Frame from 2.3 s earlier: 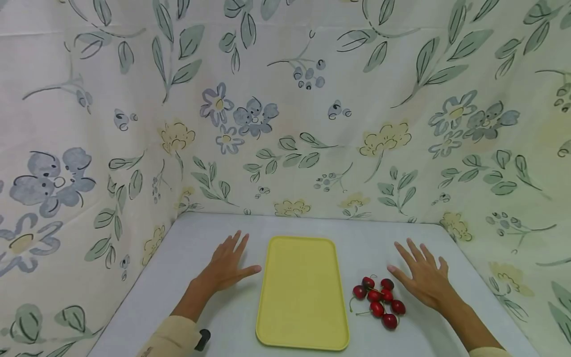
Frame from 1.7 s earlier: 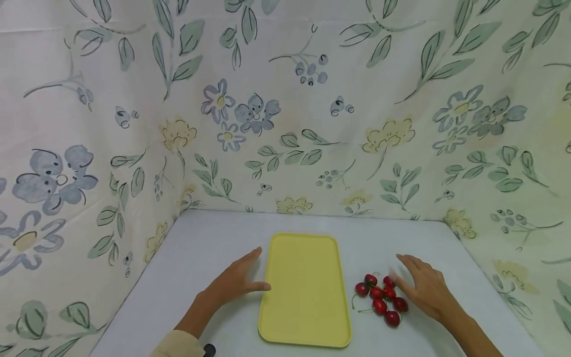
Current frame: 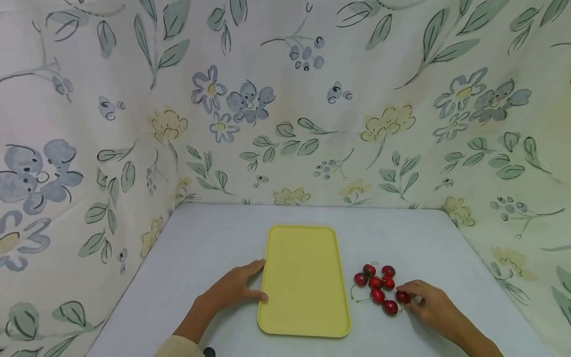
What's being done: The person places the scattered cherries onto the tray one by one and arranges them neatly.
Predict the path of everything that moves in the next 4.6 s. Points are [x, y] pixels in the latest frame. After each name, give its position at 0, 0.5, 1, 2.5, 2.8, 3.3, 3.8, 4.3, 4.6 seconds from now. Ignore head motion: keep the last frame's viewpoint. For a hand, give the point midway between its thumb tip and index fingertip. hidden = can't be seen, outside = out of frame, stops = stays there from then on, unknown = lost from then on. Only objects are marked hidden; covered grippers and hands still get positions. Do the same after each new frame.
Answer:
dark red cherry: [402, 297] [405, 298] [402, 294] [358, 297] [345, 302] [326, 303] [312, 307] [300, 312] [297, 314]
right hand: [401, 302] [402, 304] [398, 300] [353, 302] [342, 307] [323, 308] [309, 313] [297, 318] [294, 319]

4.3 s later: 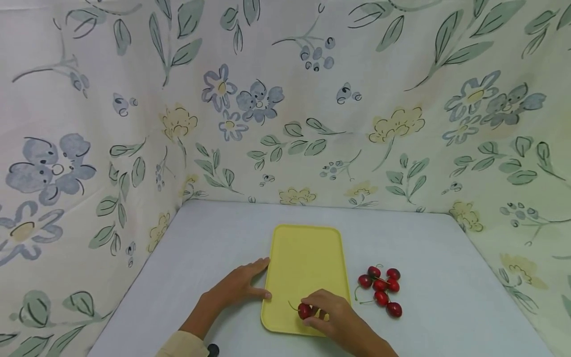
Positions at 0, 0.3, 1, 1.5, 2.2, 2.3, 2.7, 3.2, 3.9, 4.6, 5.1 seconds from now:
dark red cherry: [304, 311] [302, 313] [294, 321] stops
right hand: [301, 317] [298, 318] [288, 327] [287, 328] [290, 325] [291, 324] [305, 316] [331, 309] [362, 301] [387, 300] [395, 303]

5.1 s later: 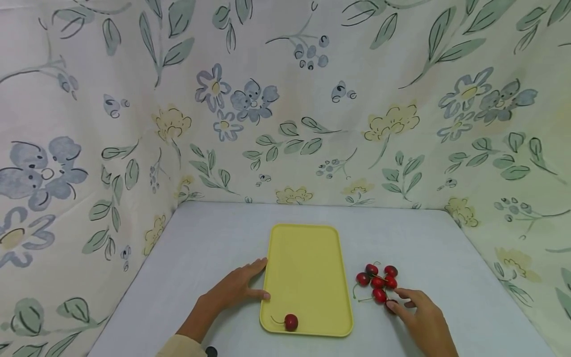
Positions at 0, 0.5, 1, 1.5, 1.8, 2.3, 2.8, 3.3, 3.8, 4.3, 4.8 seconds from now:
dark red cherry: [392, 306] [393, 307] [395, 305] [388, 298] [379, 294] [363, 289] [346, 288] [328, 291] [314, 294] [300, 296] [295, 299]
right hand: [393, 300] [392, 309] [394, 306] [386, 300] [377, 295] [362, 289] [344, 289] [325, 293] [312, 296] [297, 299] [291, 302]

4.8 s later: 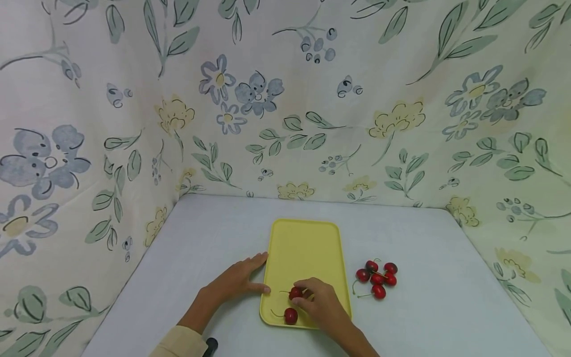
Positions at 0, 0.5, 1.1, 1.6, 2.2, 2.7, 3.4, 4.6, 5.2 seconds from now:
right hand: [291, 297] [287, 297] [288, 296] [289, 294] [299, 292] [317, 287] [346, 285] [376, 292] [377, 299]

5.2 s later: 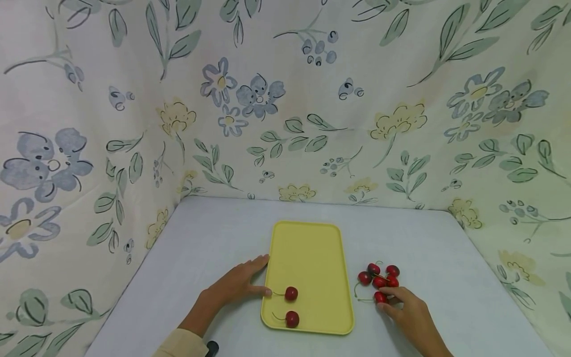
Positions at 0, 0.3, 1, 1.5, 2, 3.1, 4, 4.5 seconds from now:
bright red cherry: [380, 297] [380, 298] [377, 293] [366, 287] [348, 282] [313, 277] [296, 277] [295, 276]
right hand: [380, 302] [379, 302] [376, 298] [364, 290] [346, 284] [309, 281] [292, 280] [292, 280]

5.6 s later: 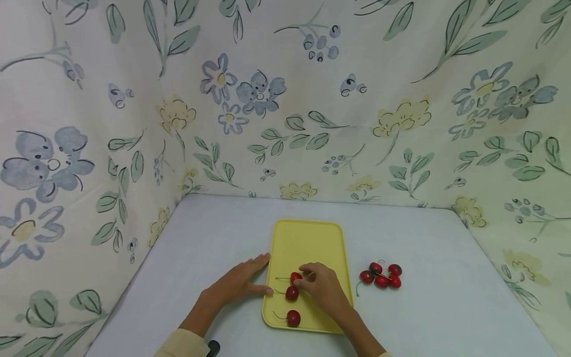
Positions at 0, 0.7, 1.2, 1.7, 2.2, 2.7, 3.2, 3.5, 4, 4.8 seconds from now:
right hand: [295, 280] [315, 277] [332, 277] [347, 275] [357, 274] [363, 280] [362, 285] [361, 287] [365, 291] [368, 279]

